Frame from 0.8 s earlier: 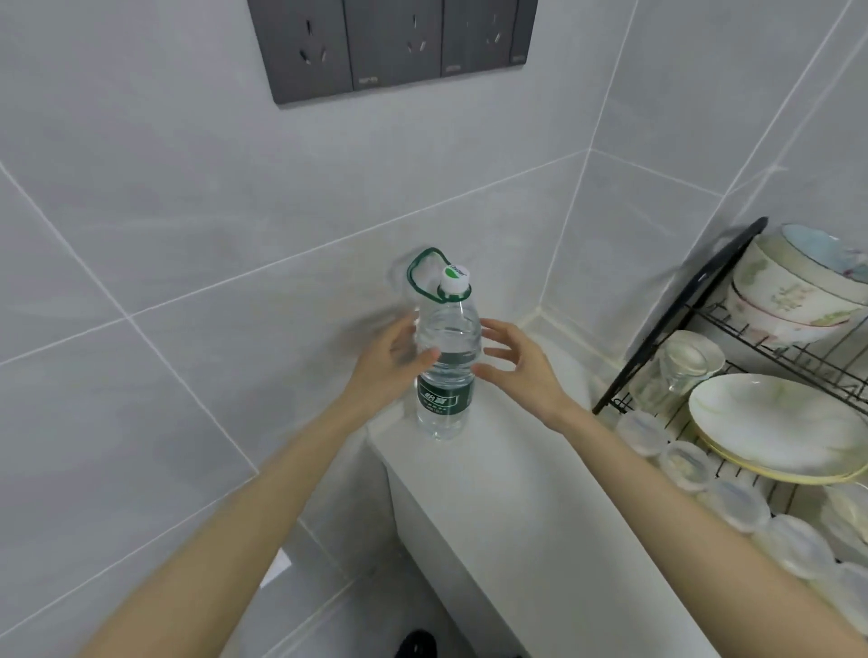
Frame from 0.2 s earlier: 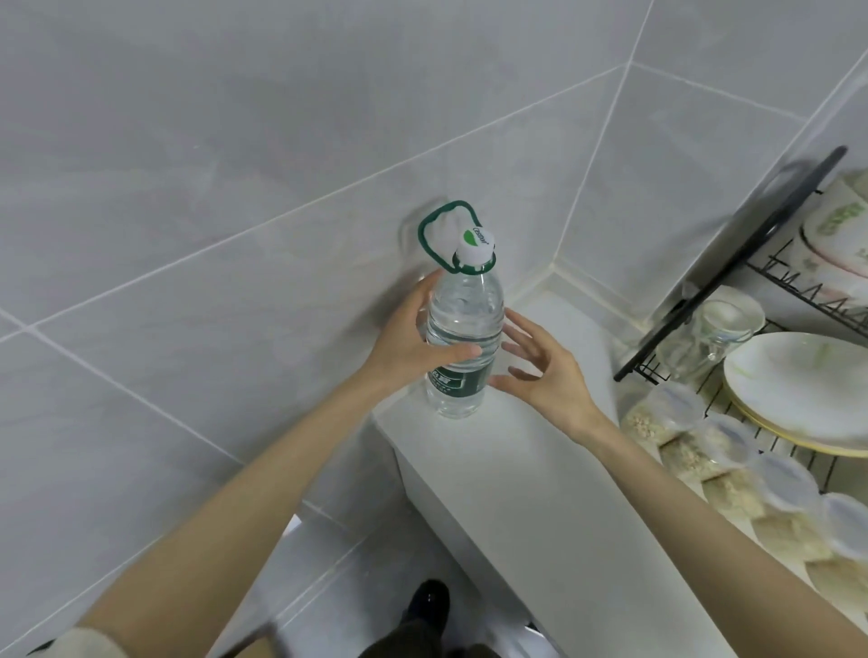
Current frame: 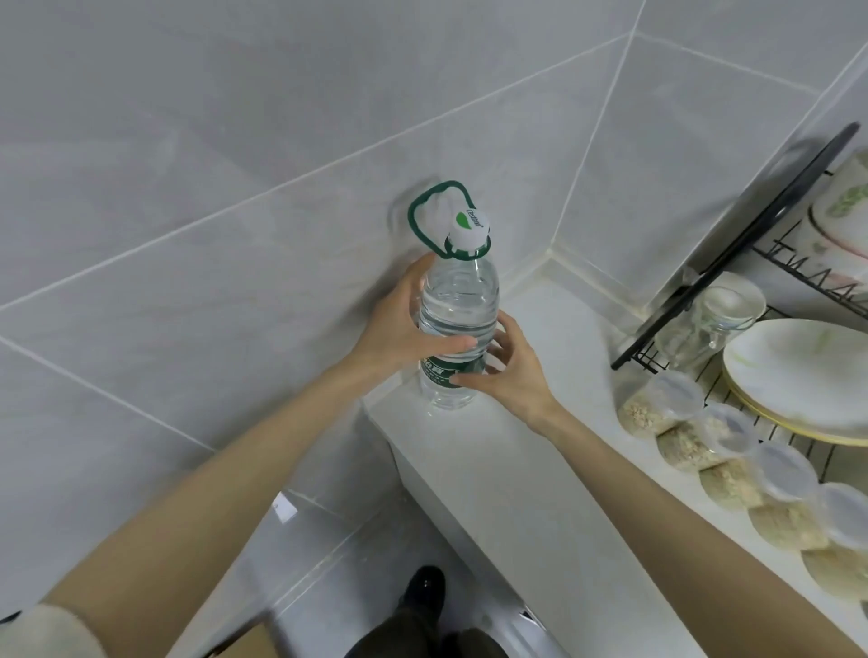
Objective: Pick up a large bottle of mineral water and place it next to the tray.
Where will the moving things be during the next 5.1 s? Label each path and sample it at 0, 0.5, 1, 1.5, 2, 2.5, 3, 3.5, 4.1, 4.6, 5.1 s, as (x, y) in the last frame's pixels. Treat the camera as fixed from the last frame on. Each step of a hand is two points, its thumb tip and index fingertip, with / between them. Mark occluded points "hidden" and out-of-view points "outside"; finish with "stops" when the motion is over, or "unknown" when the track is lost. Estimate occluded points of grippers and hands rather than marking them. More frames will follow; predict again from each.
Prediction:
large water bottle with green handle: (457, 320) (468, 314) (611, 322) outside hidden hidden hidden hidden hidden hidden hidden
left hand: (475, 342)/(449, 263) (481, 325)/(462, 259) (631, 334)/(613, 234) outside unknown
right hand: (452, 383)/(479, 313) (441, 375)/(484, 318) (556, 384)/(629, 332) outside unknown

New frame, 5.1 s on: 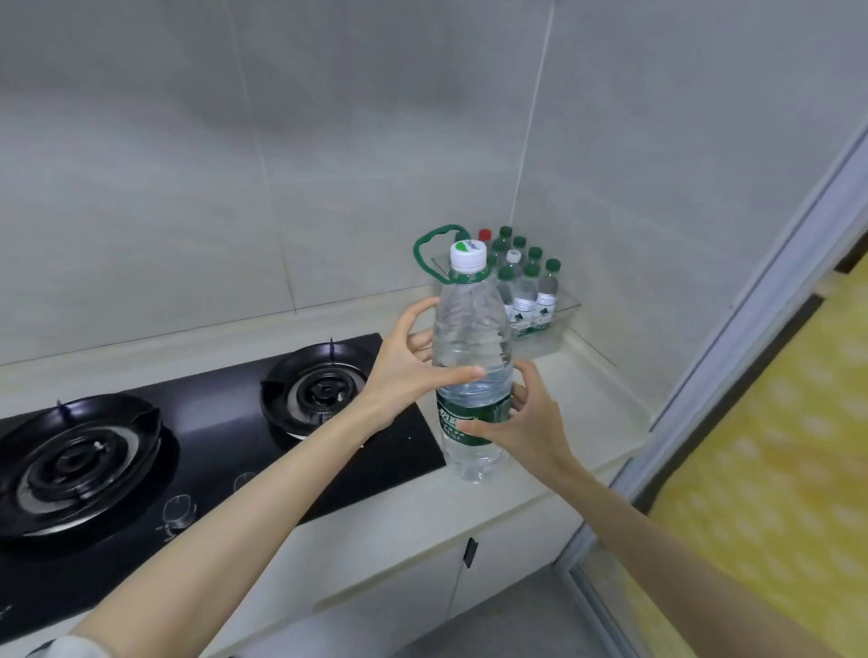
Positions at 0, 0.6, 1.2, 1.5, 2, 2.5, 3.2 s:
large water bottle with green handle: (472, 366) (467, 330) (459, 327) (460, 328) (460, 326) (449, 300) (427, 258)
left hand: (480, 378)/(447, 301) (478, 337)/(451, 293) (473, 336)/(443, 298) (446, 341)/(430, 322) (448, 359)/(453, 377) (440, 327)/(446, 345) (421, 282)/(429, 294)
right hand: (455, 428)/(494, 365) (461, 372)/(473, 333) (463, 369)/(464, 327) (482, 337)/(476, 310) (464, 310)/(458, 278) (448, 282)/(451, 254) (424, 241)/(433, 224)

